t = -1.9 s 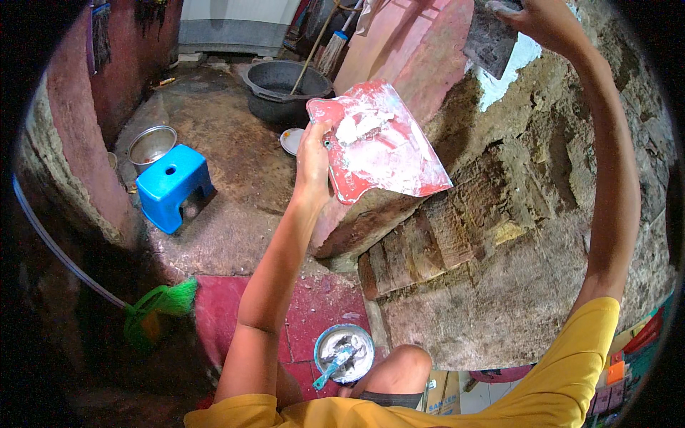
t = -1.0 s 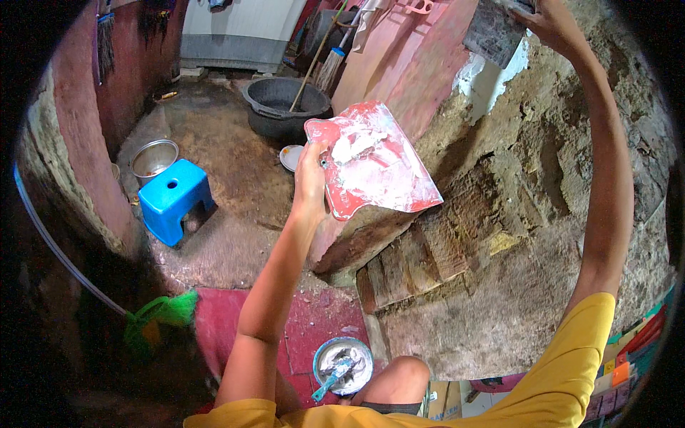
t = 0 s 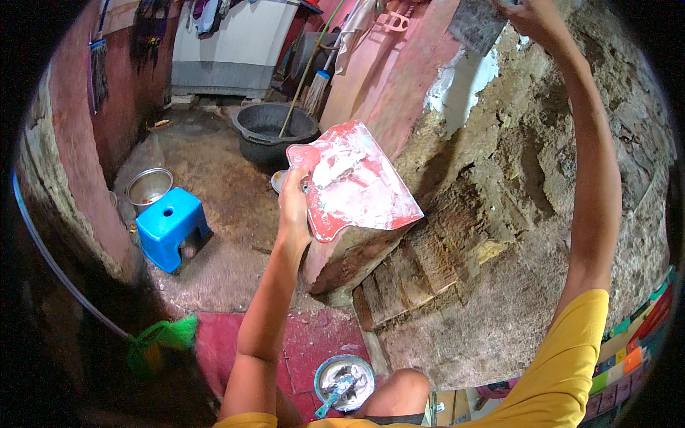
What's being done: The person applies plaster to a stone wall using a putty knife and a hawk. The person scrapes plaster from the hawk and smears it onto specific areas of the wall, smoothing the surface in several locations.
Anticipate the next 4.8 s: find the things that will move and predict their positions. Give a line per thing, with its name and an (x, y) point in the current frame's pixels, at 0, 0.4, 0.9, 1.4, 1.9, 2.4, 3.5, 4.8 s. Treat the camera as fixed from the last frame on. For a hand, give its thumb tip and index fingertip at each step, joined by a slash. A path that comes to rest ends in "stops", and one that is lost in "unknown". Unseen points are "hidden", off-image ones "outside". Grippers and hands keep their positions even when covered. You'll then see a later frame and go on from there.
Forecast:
flat metal putty knife: (477, 22) (503, 43) (473, 91) (462, 87) (467, 75) (481, 60) (462, 80) (476, 92)
left hand: (303, 171)/(315, 166) (296, 166)/(310, 159) (293, 159)/(306, 158) (294, 162)/(306, 160) (298, 163)/(313, 160) (295, 165)/(308, 164) stops
right hand: (504, 3)/(511, 7) (550, 54)/(542, 39) (516, 105)/(512, 84) (507, 91)/(504, 71) (506, 78)/(502, 61) (517, 66)/(513, 53) (504, 86)/(504, 67) (500, 114)/(495, 101)

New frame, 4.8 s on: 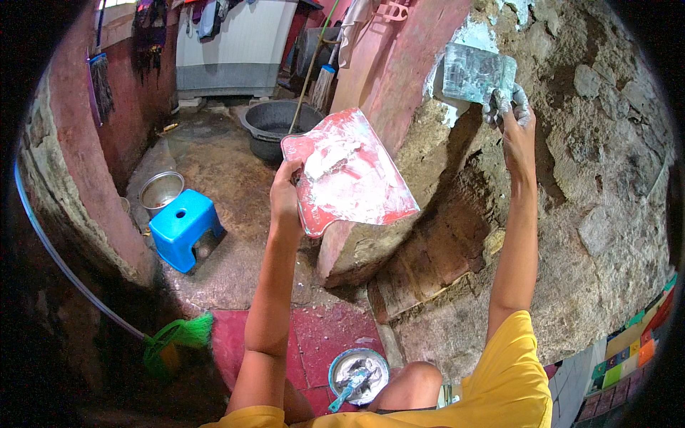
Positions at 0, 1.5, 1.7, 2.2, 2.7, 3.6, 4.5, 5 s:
flat metal putty knife: (477, 75) (464, 69) (458, 77) (477, 99) (522, 49) (469, 77) (468, 82) (472, 87)
right hand: (503, 96)/(498, 84) (477, 69)/(479, 37) (470, 80)/(471, 45) (504, 109)/(512, 71) (548, 78)/(552, 61) (483, 109)/(490, 97) (482, 115)/(494, 102) (489, 119)/(497, 107)

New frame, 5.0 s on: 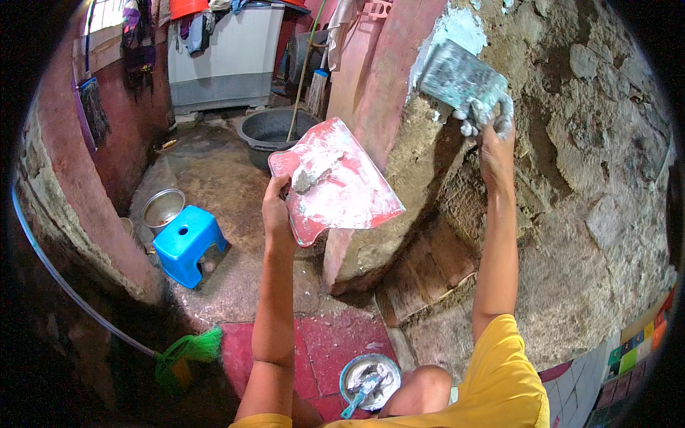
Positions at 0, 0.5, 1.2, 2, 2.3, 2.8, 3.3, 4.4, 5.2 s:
red plastic plaster hawk: (333, 183) (332, 183) (331, 182) (332, 183) (320, 213) (330, 270) (327, 276) (310, 309) (330, 332)
flat metal putty knife: (462, 78) (468, 90) (478, 86) (464, 83) (485, 148) (393, 255) (398, 272) (380, 250) (362, 260)
left hand: (283, 174)/(297, 170) (280, 174)/(293, 170) (280, 175)/(293, 170) (279, 173)/(293, 171) (269, 181)/(281, 187) (292, 239)/(306, 239) (288, 247)/(298, 251) (291, 258)/(302, 266) (334, 253)/(344, 275)
right hand: (482, 111)/(490, 97) (481, 119)/(490, 107) (490, 117)/(497, 107) (478, 110)/(489, 97) (495, 186)/(498, 173) (413, 268)/(407, 254) (419, 277)/(411, 268) (401, 241)/(389, 219) (381, 251)/(368, 233)

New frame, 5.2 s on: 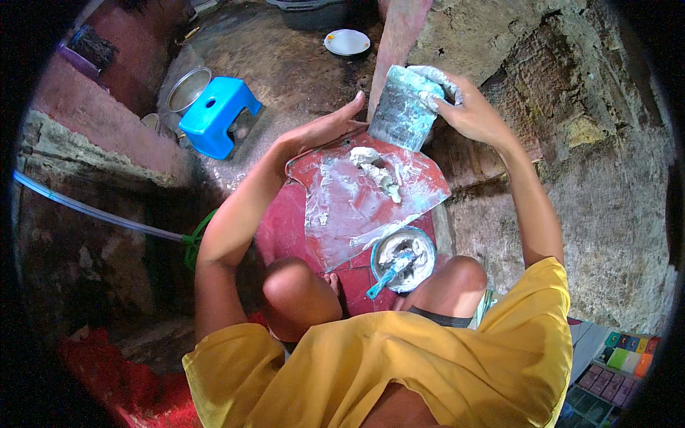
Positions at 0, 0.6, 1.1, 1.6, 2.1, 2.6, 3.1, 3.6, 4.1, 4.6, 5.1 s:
red plastic plaster hawk: (362, 196) (347, 194) (340, 167) (335, 178) (336, 166) (334, 164) (317, 160) (336, 162) (339, 165) stops
flat metal putty knife: (408, 108) (382, 140) (404, 122) (402, 119) (383, 153) (371, 158) (392, 163) (360, 155) (363, 147) (377, 134) (389, 127)
left hand: (372, 96)/(385, 127) (340, 132)/(357, 148) (310, 117)/(331, 125) (305, 130)/(323, 135) (303, 138)/(318, 142) (303, 133)/(321, 137) (279, 129)/(292, 123) (296, 133)/(310, 133) (303, 135)/(314, 131) (303, 135)/(318, 130) (292, 138)/(311, 135)
right hand: (433, 99)/(417, 76) (396, 128)/(380, 114) (422, 119)/(418, 106) (421, 112)/(411, 101) (402, 148)/(395, 134) (414, 180)/(393, 165) (432, 176)/(414, 159) (375, 170)/(372, 147) (379, 162)/(373, 138) (398, 125)/(392, 113) (409, 119)/(404, 110)

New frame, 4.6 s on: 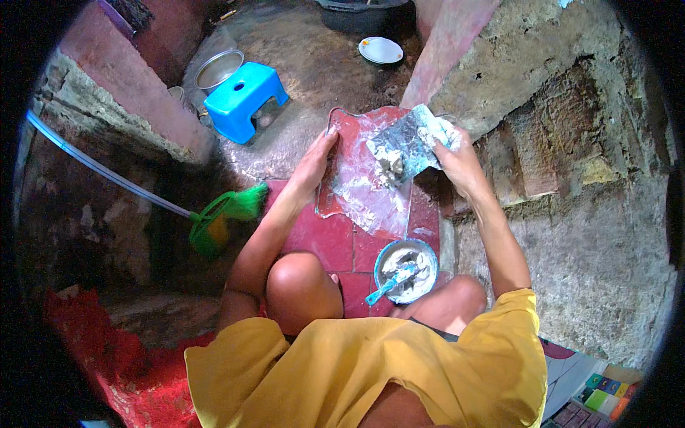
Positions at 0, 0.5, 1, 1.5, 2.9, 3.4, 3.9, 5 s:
red plastic plaster hawk: (365, 170) (361, 170) (360, 168) (353, 166) (341, 190) (347, 172) (352, 173) (355, 174)
flat metal putty knife: (409, 144) (419, 140) (412, 144) (448, 148) (434, 146) (420, 167) (423, 151) (422, 162)
left hand: (337, 132)/(350, 131) (325, 133)/(342, 134) (324, 131)/(342, 133) (320, 134)/(337, 136) (319, 137)/(333, 144) (323, 140)/(338, 146) (322, 135)/(337, 141) (328, 135)/(341, 140)
right hand: (430, 139)/(426, 127) (439, 135)/(435, 126) (436, 141)/(428, 130) (470, 149)/(465, 139) (452, 136)/(446, 120) (435, 162)/(430, 147) (450, 164)/(446, 137) (441, 171)/(429, 149)

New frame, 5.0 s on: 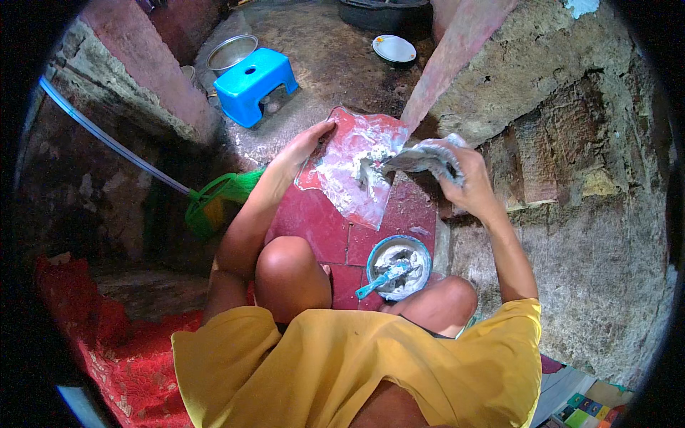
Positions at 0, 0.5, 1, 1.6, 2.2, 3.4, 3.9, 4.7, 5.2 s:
red plastic plaster hawk: (355, 165) (358, 155) (375, 95) (366, 126) (368, 131) (371, 138) (379, 141) stops
flat metal putty knife: (422, 157) (439, 153) (569, 82) (569, 20) (562, 13) hidden hidden hidden hidden
left hand: (332, 124)/(344, 131) (317, 128)/(329, 133) (323, 56)/(347, 59) (319, 85)/(335, 89) (325, 92)/(341, 94) (331, 96)/(346, 101) (342, 97)/(355, 105) stops
right hand: (440, 168)/(430, 145) (451, 160)/(451, 139) (577, 132)/(581, 120) (545, 48)/(561, 28) (545, 40)/(556, 20) unknown

